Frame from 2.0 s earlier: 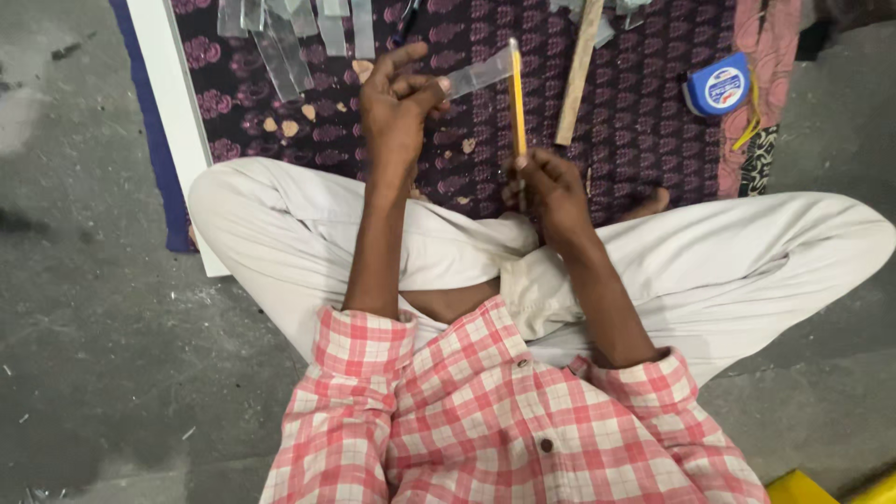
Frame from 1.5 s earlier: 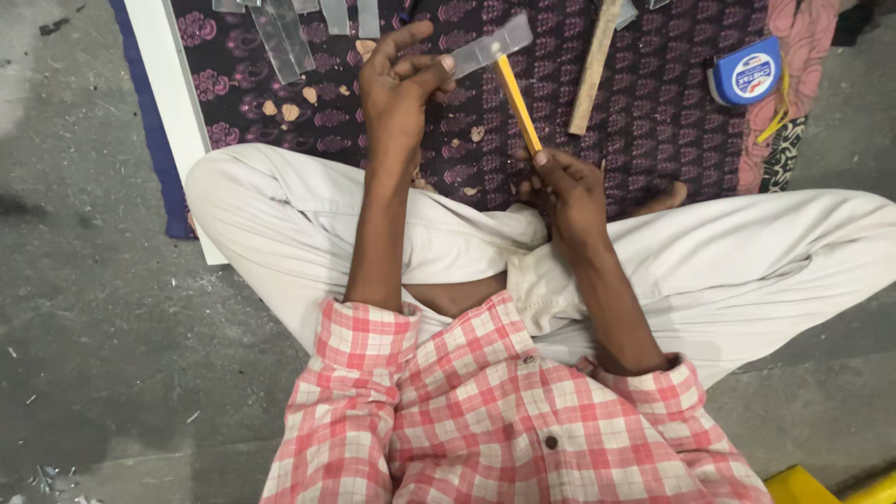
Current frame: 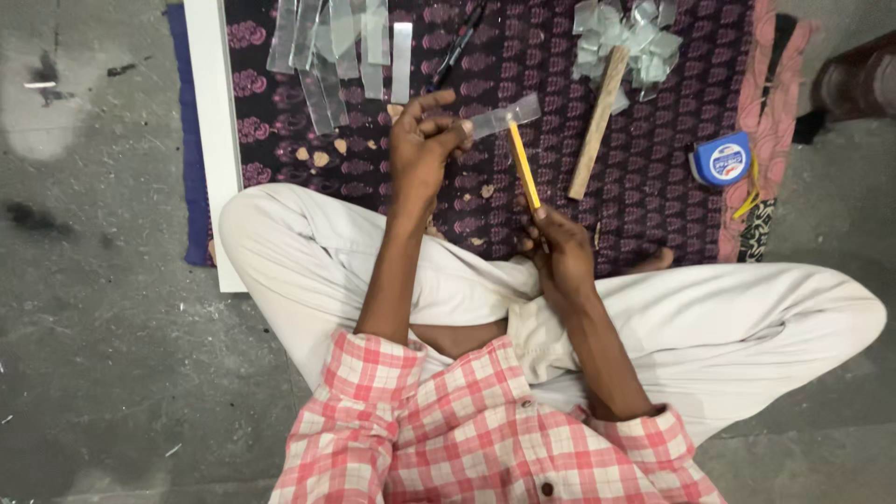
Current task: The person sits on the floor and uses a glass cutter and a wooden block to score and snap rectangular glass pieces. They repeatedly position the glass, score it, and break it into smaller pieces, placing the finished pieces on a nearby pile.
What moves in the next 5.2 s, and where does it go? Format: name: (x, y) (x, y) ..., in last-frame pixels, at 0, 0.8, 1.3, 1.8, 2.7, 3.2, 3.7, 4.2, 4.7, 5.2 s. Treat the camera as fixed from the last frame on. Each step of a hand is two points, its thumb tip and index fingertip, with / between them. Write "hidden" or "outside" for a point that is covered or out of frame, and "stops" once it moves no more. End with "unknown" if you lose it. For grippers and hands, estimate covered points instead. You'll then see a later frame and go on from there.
clear glass strip: (501, 119) (473, 124) (487, 125) stops

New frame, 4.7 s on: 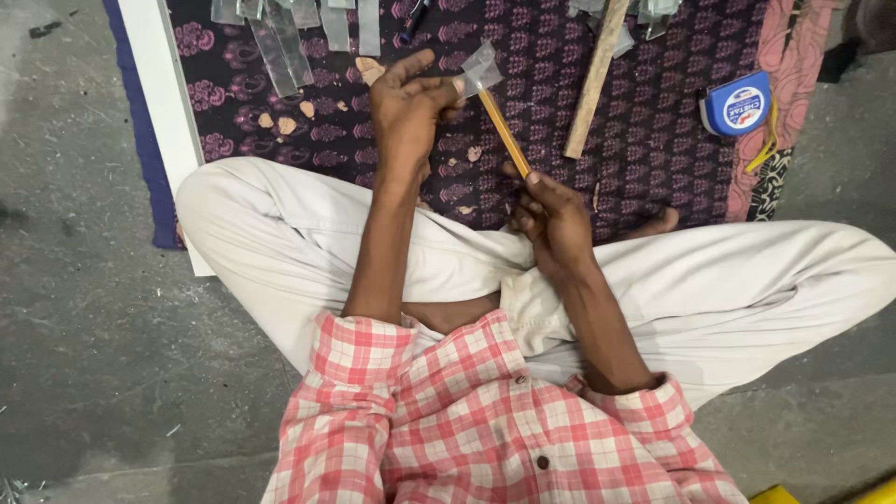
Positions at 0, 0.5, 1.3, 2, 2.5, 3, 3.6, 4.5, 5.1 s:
yellow glass cutter: (507, 140) (511, 136) (494, 169) (494, 169) (494, 169) (491, 160) (503, 129) (506, 133) (492, 160)
clear glass strip: (477, 74) (474, 70) (466, 61) (458, 55) (458, 55) (466, 65) (474, 70) (469, 72) (438, 65)
small square glass piece: hidden hidden hidden (507, 92) (639, 11) hidden hidden hidden hidden
left hand: (452, 88)/(428, 54) (454, 84)/(430, 54) (444, 82)/(423, 49) (493, 95)/(470, 60) (458, 77)/(433, 51) (461, 72)/(449, 54) (462, 74)/(439, 44) (459, 76)/(439, 45) (436, 67)/(412, 39)
right hand: (529, 177)/(503, 173) (534, 174)/(505, 170) (549, 85)/(559, 64) (524, 75)/(533, 59) (629, 16)/(643, 11) (500, 192)/(511, 178) (525, 163)/(514, 163) (528, 163)/(515, 162) (522, 153)/(527, 151)

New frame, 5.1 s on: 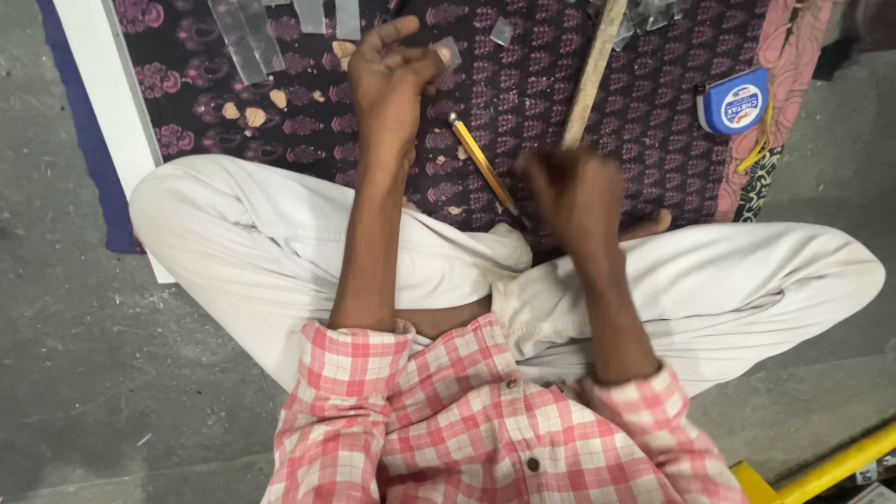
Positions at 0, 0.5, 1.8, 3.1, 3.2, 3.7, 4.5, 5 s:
small square glass piece: (503, 31) (495, 49) outside outside outside outside hidden hidden
left hand: (442, 56)/(415, 22) (442, 53)/(408, 15) (473, 30)/outside (490, 37)/(480, 3) (488, 40)/(478, 6) (486, 46)/(476, 14) (479, 51)/(469, 19) (473, 49)/(467, 20)
right hand: (529, 153)/(533, 151) (499, 52)/(517, 32) (711, 3)/outside outside outside outside outside outside

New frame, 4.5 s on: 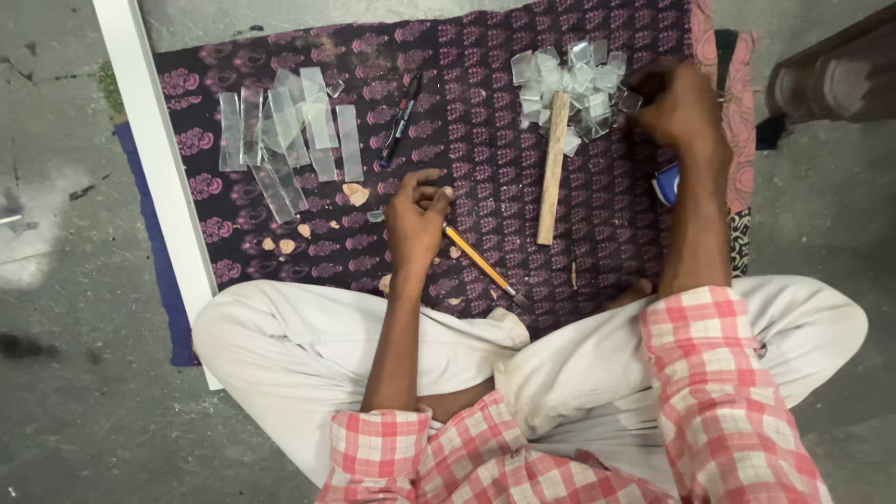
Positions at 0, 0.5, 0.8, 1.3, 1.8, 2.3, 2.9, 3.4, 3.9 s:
clear glass strip: (350, 143) (350, 143) (350, 143) (350, 143) (350, 143) (350, 143) (350, 143) (357, 173) (482, 215)
left hand: (449, 190)/(438, 170) (444, 189)/(436, 171) (375, 150)/(370, 142) (306, 85)/(297, 55) (582, 146)/(587, 127) (488, 122)/(484, 103) (374, 183)/(345, 184) (364, 198)/(337, 198) (456, 230)/(437, 204)
right hand: (636, 98)/(641, 76) (632, 69)/(645, 45) (633, 68)/(650, 66) (585, 182)/(595, 155) (639, 168)/(652, 145) (650, 176)/(657, 168) (548, 206)/(568, 193) (553, 199)/(573, 193) (555, 194)/(569, 190)

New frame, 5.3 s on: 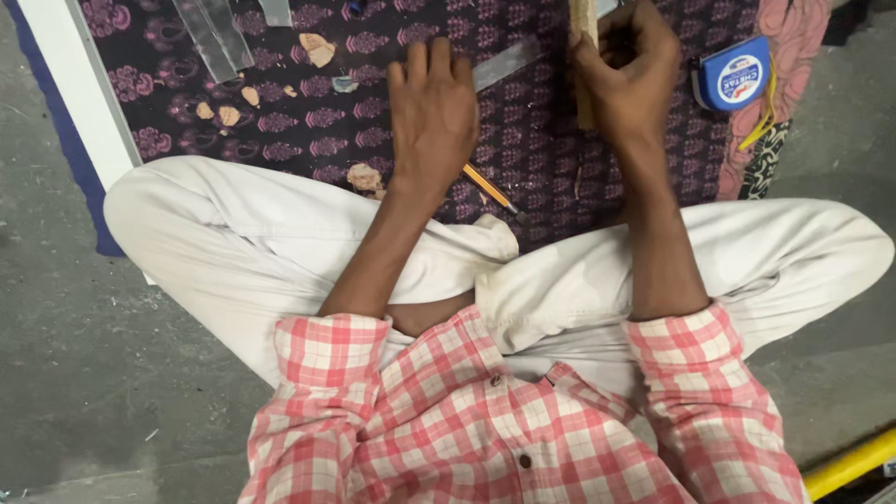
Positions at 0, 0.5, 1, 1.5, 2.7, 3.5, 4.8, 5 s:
yellow glass cutter: (486, 186) (486, 186) (436, 163) (421, 195) (574, 177) (498, 141) (478, 138) (484, 157)
long wooden block: (584, 35) (534, 73) (450, 101) (436, 117) (457, 120) (447, 116) (428, 98) (441, 93)
clear glass strip: (504, 64) (488, 111) stops
left hand: (465, 96)/(459, 66) (460, 129)/(456, 94) (428, 138)/(421, 139) (411, 165)/(403, 160) (475, 155)/(447, 83) (453, 145)/(439, 93) (433, 140)/(426, 92) (450, 138)/(439, 88)
right hand: (584, 42)/(604, 39) (536, 104)/(555, 96) (456, 148)/(485, 139) (444, 198)/(473, 168) (540, 168)/(536, 145) (475, 135)/(476, 113) (454, 123)/(455, 113) (464, 139)/(462, 122)

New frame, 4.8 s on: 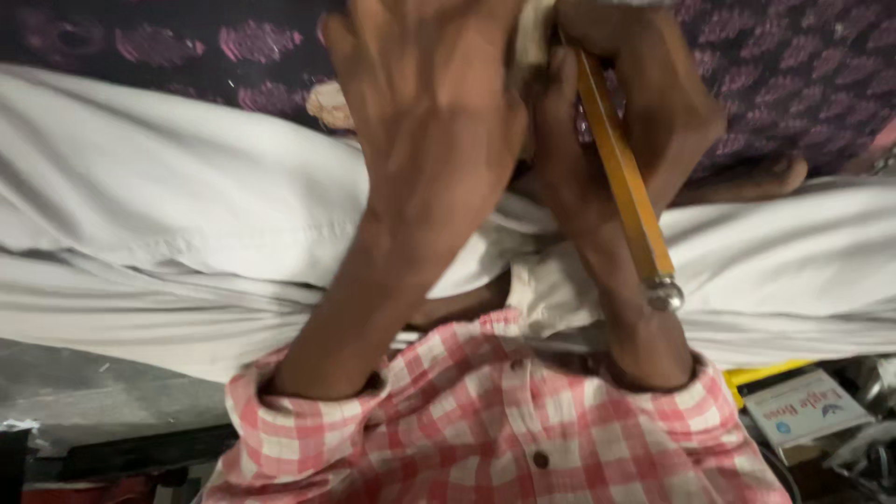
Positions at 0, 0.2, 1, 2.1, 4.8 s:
yellow glass cutter: (620, 161) (609, 192) (726, 224) (694, 189) (631, 188)
long wooden block: (532, 35) (552, 21) (544, 32) (566, 60) hidden
left hand: (497, 70)/outside (533, 69)/outside (524, 76)/outside (545, 80)/outside unknown
right hand: (560, 65)/(568, 44) (569, 102)/(579, 66) (665, 62)/(681, 41) (645, 93)/(645, 64) (605, 100)/(647, 104)

